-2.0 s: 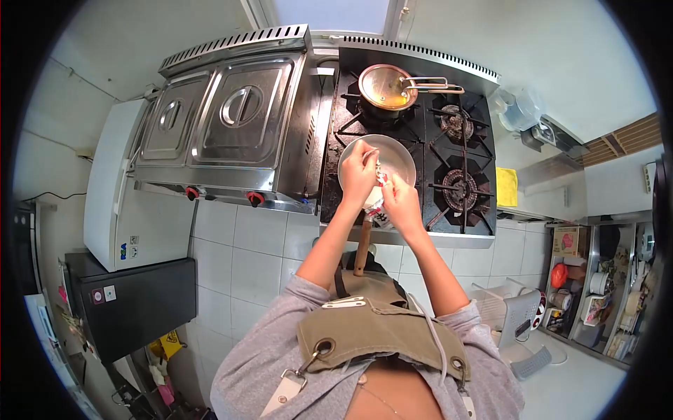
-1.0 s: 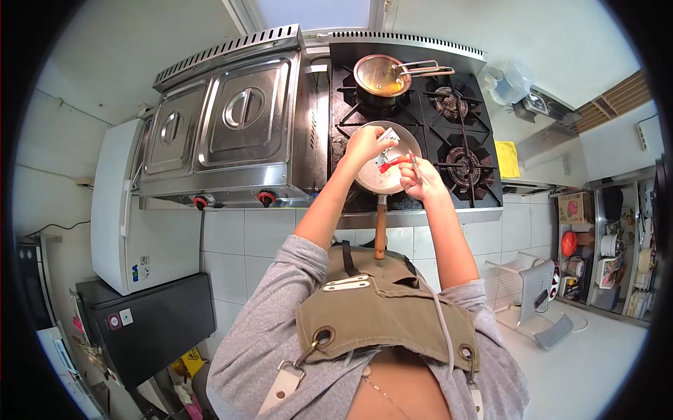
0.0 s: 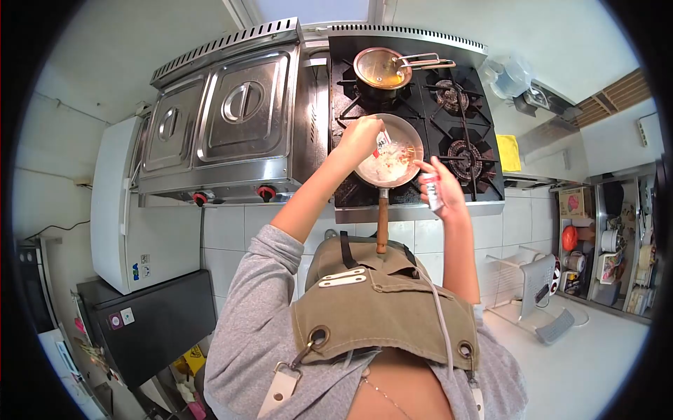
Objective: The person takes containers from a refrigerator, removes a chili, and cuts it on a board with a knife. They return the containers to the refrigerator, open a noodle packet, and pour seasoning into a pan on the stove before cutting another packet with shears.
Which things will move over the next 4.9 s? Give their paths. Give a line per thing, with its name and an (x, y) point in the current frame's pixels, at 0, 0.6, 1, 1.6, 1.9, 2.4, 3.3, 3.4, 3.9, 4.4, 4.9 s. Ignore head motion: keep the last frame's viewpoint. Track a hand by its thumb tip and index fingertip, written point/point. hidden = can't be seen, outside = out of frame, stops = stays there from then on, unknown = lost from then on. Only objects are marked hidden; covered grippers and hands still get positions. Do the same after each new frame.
red and white dried flake sachet: (381, 142) (389, 144) (395, 145) (389, 145) (390, 142) (384, 136) (378, 130) (379, 129) (386, 138) (383, 141) (387, 213)
red and white seasoning powder sachet: (432, 192) (474, 236) (492, 241) (482, 234) (483, 236) (476, 237) (467, 233) (465, 237) (463, 240) (460, 232) (443, 211)
left hand: (372, 136)/(381, 130) (384, 143)/(396, 131) (393, 142)/(392, 133) (390, 134)/(389, 127) (389, 132)/(393, 130) (377, 130)/(380, 128) (376, 140)/(378, 120) (379, 141)/(378, 123) (376, 145)/(377, 134) (377, 148)/(380, 139) (397, 175)/(403, 180)
right hand: (435, 156)/(416, 161) (485, 209)/(465, 204) (500, 215)/(483, 210) (488, 207)/(471, 202) (488, 211)/(472, 207) (478, 211)/(463, 207) (471, 202)/(456, 199) (470, 205)/(455, 202) (468, 211)/(452, 207) (475, 204)/(461, 200) (453, 201)/(453, 190)

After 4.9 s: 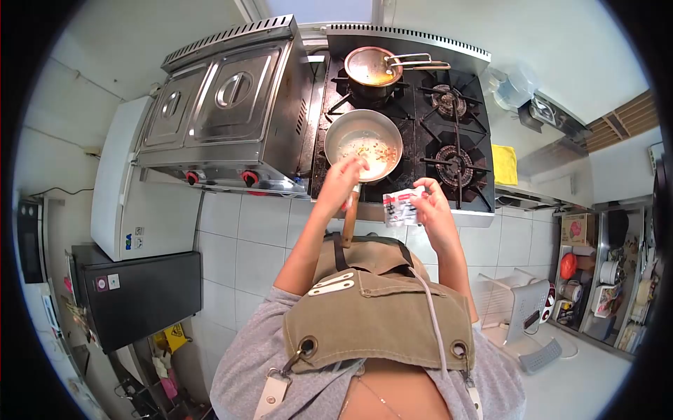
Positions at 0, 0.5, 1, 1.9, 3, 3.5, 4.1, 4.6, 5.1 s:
red and white dried flake sachet: (346, 203) (347, 233) (206, 264) (195, 386) hidden hidden hidden hidden hidden
red and white seasoning powder sachet: (403, 207) (378, 222) (220, 316) (138, 355) outside outside (139, 385) (131, 382) (134, 390)
left hand: (359, 166)/(366, 172) (376, 216)/(373, 215) (187, 237)/(198, 235) (194, 397)/(194, 390) outside outside/(178, 419) (141, 383)/(141, 382) (132, 380)/(131, 378) (134, 389)/(134, 388)
right hand: (415, 196)/(417, 186) (390, 210)/(396, 217) (216, 254)/(231, 251) (134, 353)/(138, 351) outside outside (134, 385)/(135, 383) (126, 382)/(127, 380) (131, 391)/(132, 389)

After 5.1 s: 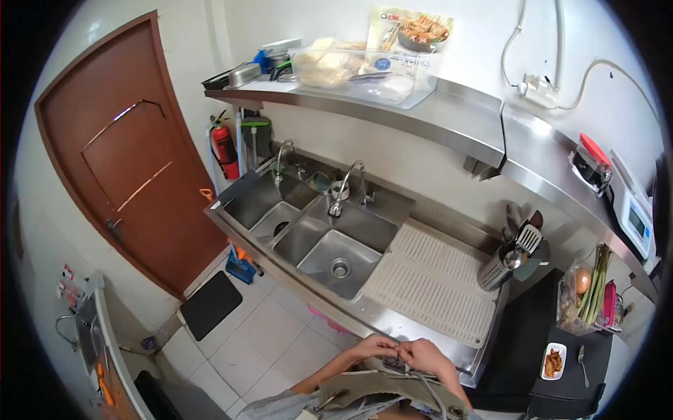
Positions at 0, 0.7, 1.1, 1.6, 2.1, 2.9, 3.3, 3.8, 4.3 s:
red and white seasoning powder sachet: (395, 360) (428, 348) (461, 379) (467, 387) (440, 392) (399, 372) (347, 310) (399, 270) (429, 275)
black-handled kitchen shears: hidden hidden hidden hidden hidden hidden hidden (517, 229) (465, 320)
left hand: (396, 351)/(398, 352) (426, 341)/(424, 343) (456, 373)/(454, 374) (462, 388)/(470, 382) (432, 390)/(438, 384) (391, 368)/(398, 363) (338, 309)/(345, 303) (395, 264)/(402, 261) (422, 271)/(429, 268)
right hand: (400, 352)/(401, 353) (431, 353)/(431, 359) (465, 387)/(462, 390) (479, 390)/(474, 394) (452, 397)/(451, 397) (513, 252)/(511, 248) (505, 251)/(505, 248) (522, 233)/(525, 228) (490, 315)/(484, 320)

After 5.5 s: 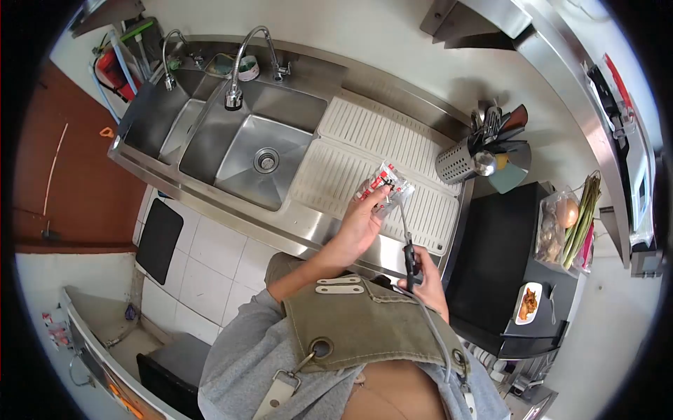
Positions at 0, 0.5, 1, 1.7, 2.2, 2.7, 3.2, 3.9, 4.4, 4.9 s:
red and white seasoning powder sachet: (385, 189) (390, 194) (397, 210) (391, 234) (348, 216) (319, 212) (331, 232) (333, 231) (344, 228) (339, 244)
black-handled kitchen shears: (409, 250) (411, 243) (420, 252) (418, 257) (408, 238) (409, 234) (497, 167) (497, 131) (494, 134) (491, 136)
left hand: (382, 190)/(387, 180) (390, 195)/(388, 185) (402, 212)/(403, 202) (399, 243)/(402, 235) (341, 216)/(345, 208) (310, 208)/(316, 205) (310, 232)/(332, 223) (322, 218)/(338, 239) (342, 202)/(346, 235) (339, 216)/(345, 246)
right hand: (392, 282)/(408, 249) (401, 279)/(410, 257) (412, 282)/(418, 263) (414, 288)/(421, 276) (408, 259)/(423, 250) (415, 258)/(425, 245) (519, 174)/(516, 168) (512, 132)/(511, 124) (464, 140)/(460, 135) (378, 223)/(381, 214)

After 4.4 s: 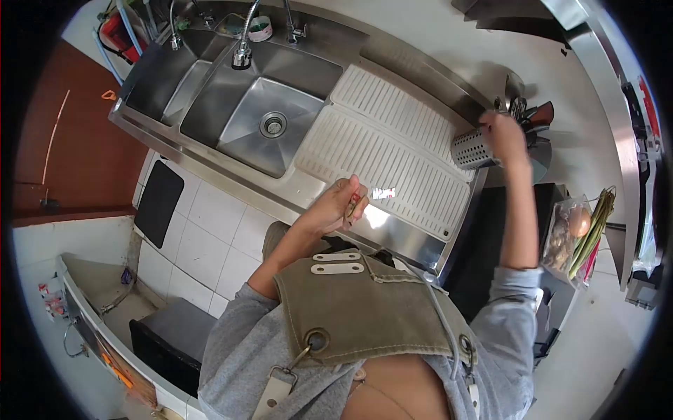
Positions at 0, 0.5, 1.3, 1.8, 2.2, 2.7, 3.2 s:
red and white seasoning powder sachet: (351, 206) (345, 223) (353, 287) (331, 366) (240, 407) outside outside
small sachet wrapper strip: (384, 193) (382, 194) (541, 345) (564, 331) (285, 349) hidden hidden
left hand: (353, 176)/(353, 213) (348, 193)/(351, 226) (355, 259)/(360, 287) (321, 350)/(333, 366) (221, 402)/(238, 405) outside outside
right hand: (488, 127)/(484, 121) (385, 201)/(390, 191) (533, 342)/(536, 343) (558, 331)/(560, 326) (300, 344)/(299, 338) (185, 372)/(181, 368) outside/(190, 409)

